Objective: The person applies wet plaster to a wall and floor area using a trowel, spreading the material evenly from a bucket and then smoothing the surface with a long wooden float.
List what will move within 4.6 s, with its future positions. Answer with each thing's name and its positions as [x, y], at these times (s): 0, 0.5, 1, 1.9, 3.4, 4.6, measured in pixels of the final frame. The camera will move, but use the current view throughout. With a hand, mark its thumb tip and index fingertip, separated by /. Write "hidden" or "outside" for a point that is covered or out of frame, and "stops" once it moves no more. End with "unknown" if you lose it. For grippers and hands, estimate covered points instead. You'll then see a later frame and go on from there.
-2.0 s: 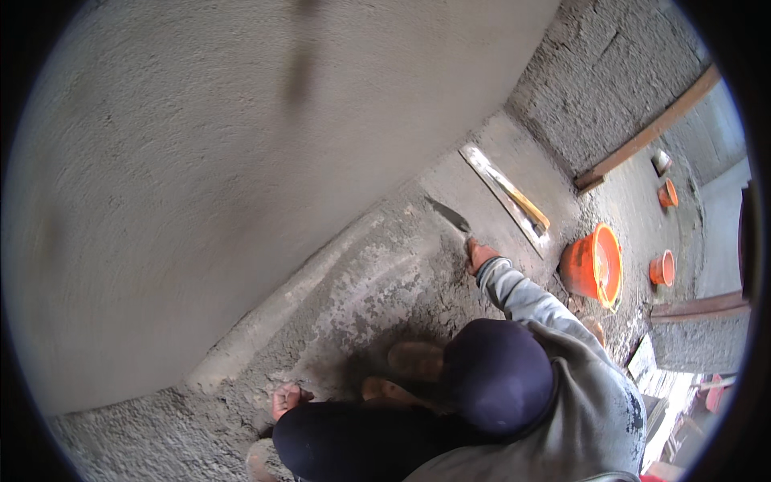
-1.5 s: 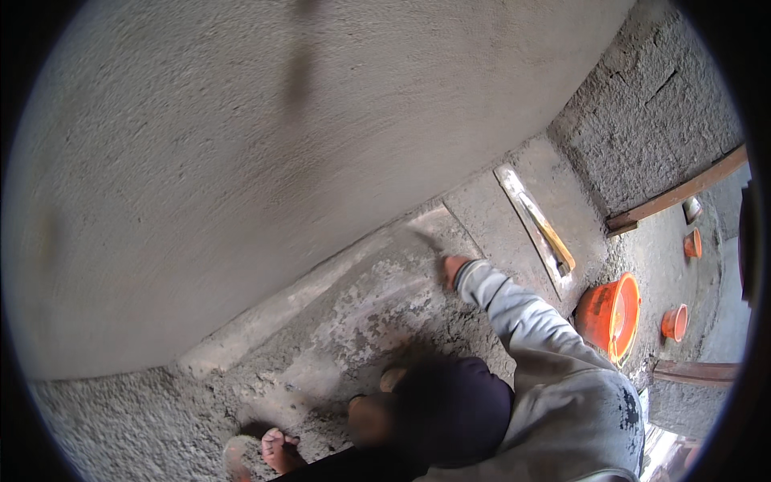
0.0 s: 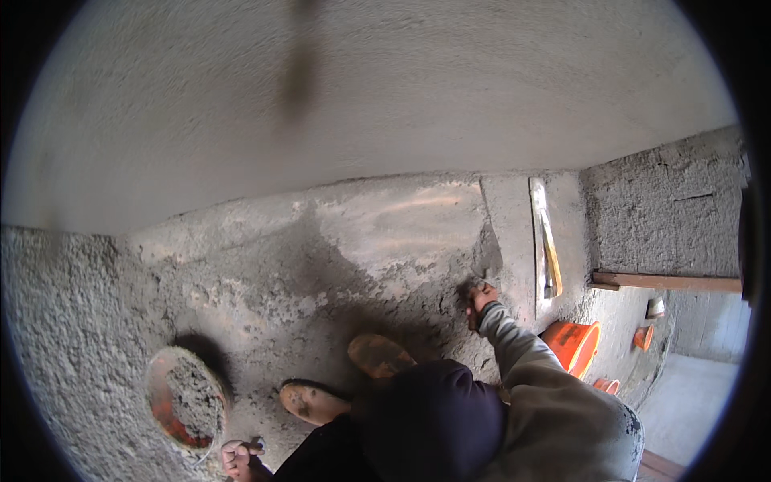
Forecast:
pointed metal trowel with wooden handle: [487, 255] [289, 261] [429, 256] [319, 235] [194, 239] [145, 264]
left hand: [235, 445]/[236, 443] [256, 477]/[256, 475] outside/[267, 479] [205, 459]/[214, 448] [201, 318]/[203, 332] [136, 330]/[146, 348]
right hand: [470, 290]/[474, 291] [298, 303]/[301, 303] [454, 239]/[449, 232] [337, 257]/[342, 249] [227, 257]/[224, 244] [170, 261]/[166, 250]

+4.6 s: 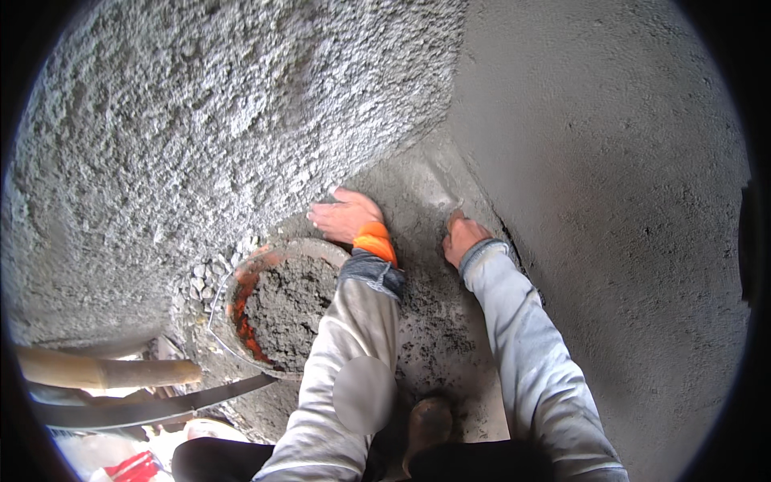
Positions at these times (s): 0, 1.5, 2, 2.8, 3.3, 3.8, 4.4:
pointed metal trowel with wooden handle: [436, 193] [415, 307] [455, 274] [493, 317] [449, 333] [440, 282] [432, 268]
left hand: [338, 189]/[316, 204] [327, 286]/[335, 257] [399, 353]/[380, 328] [398, 281]/[387, 262] [393, 305]/[390, 280] [259, 349]/[235, 328] [199, 329]/[217, 345]
right hand: [458, 240]/[464, 224] [441, 358]/[440, 344] [476, 296]/[481, 278] [479, 361]/[479, 350] [459, 388]/[452, 369] [454, 324]/[456, 300] [462, 306]/[461, 280]

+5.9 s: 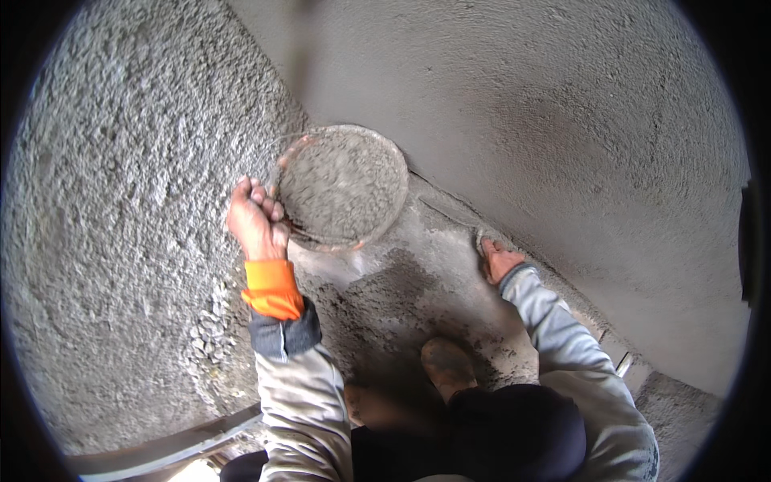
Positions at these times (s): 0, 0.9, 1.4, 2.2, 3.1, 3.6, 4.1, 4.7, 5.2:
pointed metal trowel with wooden handle: [458, 213] [432, 295] [411, 290] [423, 253] [445, 297] [362, 307] [421, 183] [394, 191] [372, 197]
orange bucket filled with mortar: [341, 188] [340, 187] [340, 187] [340, 187] [340, 187] [340, 187] [340, 187] [340, 187] [323, 190]
left hand: [244, 182]/[252, 187] [389, 274]/[370, 263] [345, 272]/[340, 254] [349, 294]/[333, 288] [391, 289]/[367, 279] [304, 316]/[279, 309] [302, 300]/[305, 294] [355, 287]/[332, 276] [238, 202]/[250, 201]
right hand: [488, 270]/[486, 246] [463, 324]/[455, 315] [446, 341]/[424, 325] [461, 296]/[460, 289] [468, 355]/[467, 341] [420, 345]/[401, 337] [455, 274]/[450, 244] [402, 329]/[401, 327] [424, 266]/[422, 227]

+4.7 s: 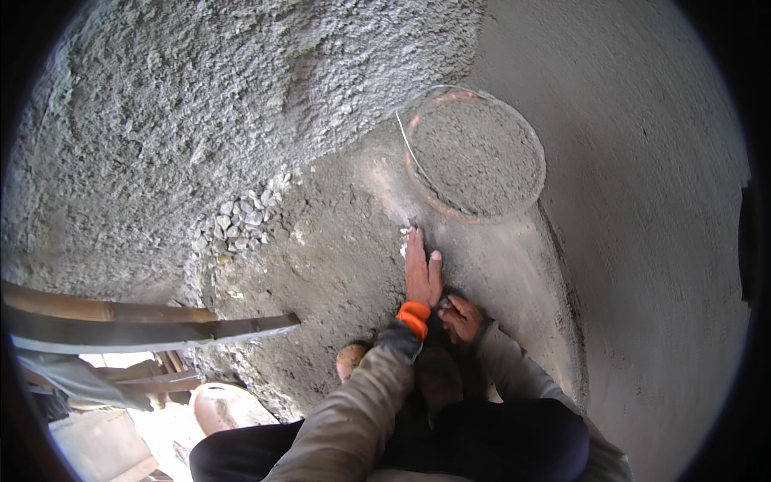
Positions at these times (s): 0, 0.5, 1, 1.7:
pointed metal trowel with wooden handle: [543, 193] [522, 185] [502, 212] outside
orange bucket filled with mortar: [475, 155] [478, 148] [494, 147] [453, 449]
left hand: [435, 252]/[414, 229] [400, 102]/[402, 109] [435, 138]/[442, 156] [477, 447]/[470, 463]
right hand: [445, 314]/[443, 311] [541, 273]/[550, 239] [533, 426]/[547, 409] outside

